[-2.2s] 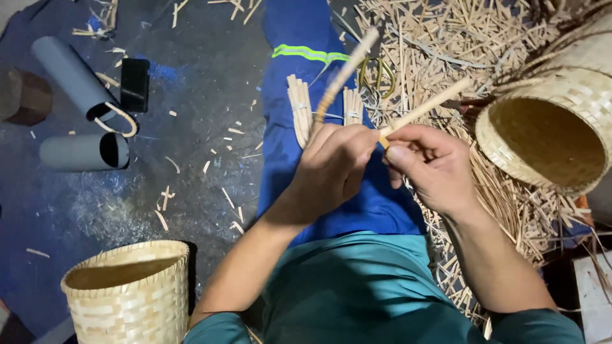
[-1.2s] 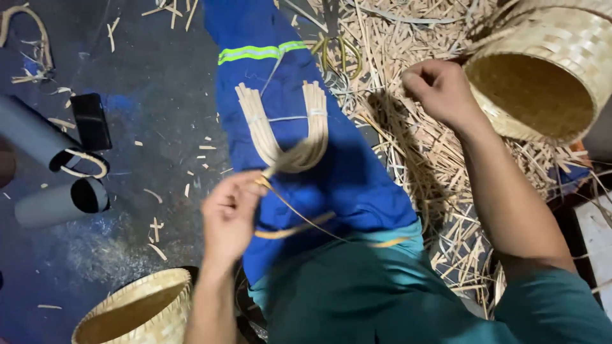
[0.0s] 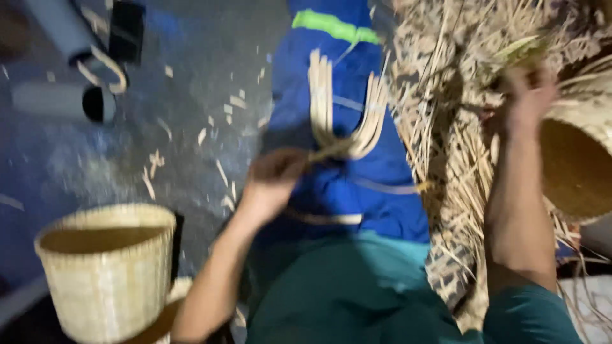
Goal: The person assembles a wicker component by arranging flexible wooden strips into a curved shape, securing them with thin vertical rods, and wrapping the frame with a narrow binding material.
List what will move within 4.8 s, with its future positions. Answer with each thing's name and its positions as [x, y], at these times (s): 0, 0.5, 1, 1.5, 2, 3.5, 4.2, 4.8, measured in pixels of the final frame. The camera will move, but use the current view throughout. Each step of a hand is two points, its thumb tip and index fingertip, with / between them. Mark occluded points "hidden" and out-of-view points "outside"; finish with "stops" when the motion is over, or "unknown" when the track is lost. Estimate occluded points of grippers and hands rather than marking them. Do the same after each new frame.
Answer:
U-shaped rattan handle with binding: [308, 161] [293, 154] [297, 160] [299, 161] [310, 165] [322, 171] [327, 175] [324, 178]
thin binding strip: [387, 187] [350, 164] [369, 147] [326, 154] [341, 162] [335, 153] [340, 176] [335, 176]
scissors with yellow-green handles: [516, 53] [387, 253] [341, 223] [361, 204] hidden hidden hidden hidden
left hand: [303, 166]/[309, 161] [293, 157]/[297, 155] [293, 163]/[301, 164] [295, 163]/[301, 163] [305, 165]/[312, 159] [313, 169]/[317, 163] [319, 174]/[325, 168] [319, 175]/[325, 171]
right hand: [516, 76]/[531, 68] [425, 276]/[418, 223] [383, 218]/[392, 195] [394, 196]/[405, 188] [420, 189]/[425, 183] [333, 168]/[342, 161] [354, 164]/[345, 161] [353, 184]/[351, 176]

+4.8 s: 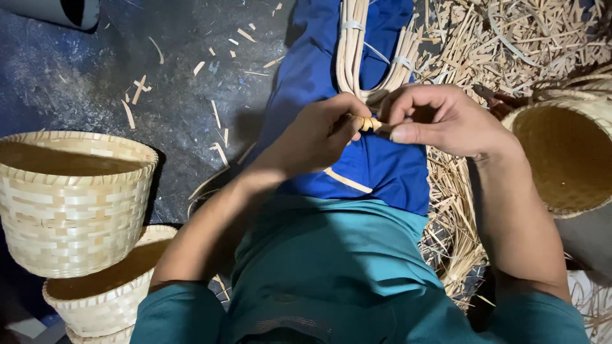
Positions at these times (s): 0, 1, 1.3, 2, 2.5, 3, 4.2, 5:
U-shaped rattan handle with binding: [364, 124] [364, 125] [366, 129] [367, 132] stops
thin binding strip: [376, 125] [373, 127] [382, 133] [376, 136] [378, 138] [384, 139] [377, 130] [379, 132]
left hand: [362, 120]/[367, 117] [353, 121]/[368, 119] [353, 124]/[369, 121] [359, 125]/[371, 124] [361, 130]/[372, 130] [362, 130]/[372, 128] [363, 131]/[367, 134] [367, 140]/[357, 128]
right hand: [396, 135]/[393, 128] [384, 129]/[381, 120] [397, 128]/[386, 121] [386, 133]/[385, 127] [390, 136]/[386, 128] [395, 132]/[392, 131] [382, 134]/[383, 130] [385, 136]/[382, 130]

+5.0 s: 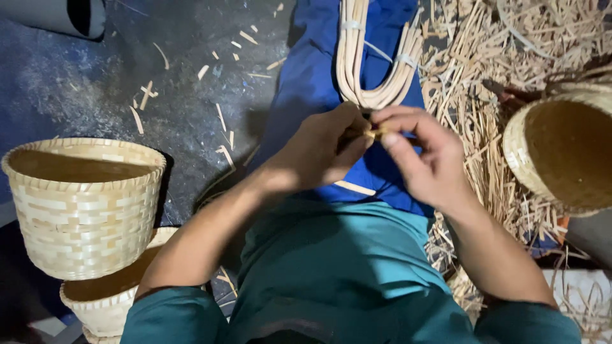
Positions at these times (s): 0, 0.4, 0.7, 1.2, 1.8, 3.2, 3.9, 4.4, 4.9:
U-shaped rattan handle with binding: [369, 136] [405, 141] [393, 121] [354, 134] [367, 137] [346, 128] [378, 126] [367, 183] [346, 173]
thin binding strip: [380, 133] [378, 130] [377, 128] [376, 125] [381, 129] [364, 117] hidden hidden hidden
left hand: [368, 141]/[357, 130] [401, 163]/[411, 144] [379, 151]/[388, 136] [358, 146]/[359, 120] [360, 145]/[367, 125] [358, 127]/[353, 124] [370, 136]/[373, 127] [331, 205]/[346, 184] [305, 238]/[314, 228]
right hand: [386, 137]/[383, 130] [420, 155]/[421, 133] [402, 141]/[400, 137] [385, 133]/[387, 145] [387, 147]/[386, 146] [368, 130]/[365, 126] [387, 132]/[380, 119] [347, 187]/[347, 180] [316, 231]/[315, 216]

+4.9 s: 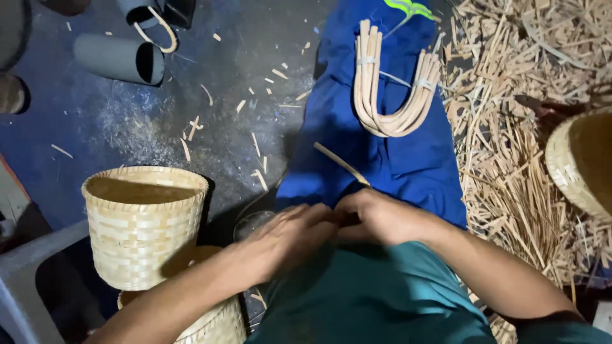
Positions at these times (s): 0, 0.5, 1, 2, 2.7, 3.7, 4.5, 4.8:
U-shaped rattan handle with binding: [361, 182] [357, 183] [367, 244] [384, 218] [380, 192] [403, 181] [324, 133] [324, 138]
left hand: [323, 243]/[332, 233] [314, 243]/[337, 235] [307, 277]/[323, 264] [321, 275]/[328, 259] [362, 174]/[376, 160] [377, 183]/[362, 148] [317, 140]/[313, 117] [315, 144]/[316, 121]
right hand: [337, 238]/[336, 224] [348, 244]/[354, 236] [382, 269]/[409, 264] [375, 277]/[394, 272] [385, 174]/[393, 187] [408, 190]/[431, 207] [340, 148]/[341, 123] [335, 152]/[338, 128]

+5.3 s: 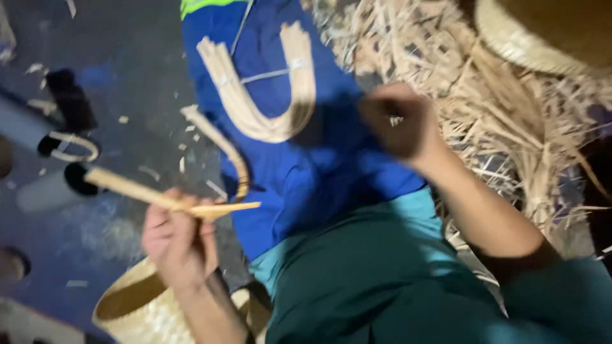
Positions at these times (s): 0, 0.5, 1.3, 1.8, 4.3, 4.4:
U-shaped rattan handle with binding: [239, 191] [263, 107] [231, 112] [234, 125] hidden [339, 10]
thin binding strip: [234, 207] [276, 116] [257, 119] hidden hidden hidden
scissors with yellow-green handles: hidden hidden [297, 144] [409, 65] [422, 53] [422, 53]
long gray plastic pipe: [24, 124] [24, 124] [24, 124] hidden outside outside
U-shaped rattan handle: [91, 153] [91, 153] [91, 153] [91, 153] [91, 153] [83, 143]
left hand: [183, 207]/[180, 192] [224, 166]/[224, 149] [231, 168]/[218, 158] [222, 154]/[217, 142] [45, 123]/[30, 156] [21, 127]/[42, 148]
right hand: [370, 113]/[368, 108] [405, 146]/[414, 141] [308, 180]/[317, 119] [395, 96]/[415, 82] unknown

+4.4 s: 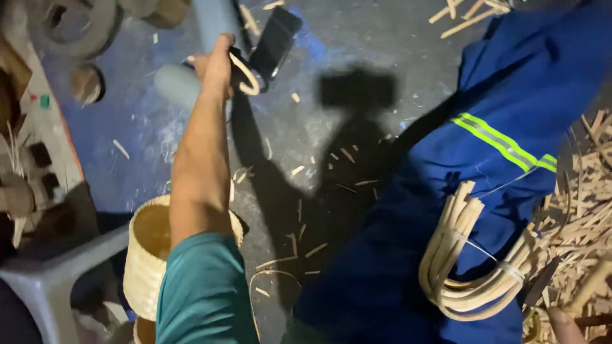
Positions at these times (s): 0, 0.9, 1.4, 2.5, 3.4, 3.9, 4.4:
U-shaped rattan handle with binding: [588, 296] outside outside [420, 339] outside outside outside
long gray plastic pipe: [218, 21] [276, 173] [298, 205] [312, 203] [286, 194] [263, 271] [278, 275]
U-shaped rattan handle: [251, 88] [323, 216] [302, 276] [258, 135] [241, 151] stops
left hand: [229, 35]/[216, 53] [277, 201]/[306, 190] [297, 260]/[309, 240] [236, 101]/[212, 151] [293, 199]/[311, 177] [255, 258]/[298, 218] [281, 268]/[323, 240]
right hand: [527, 291]/[597, 272] outside outside outside/[422, 288] outside outside outside

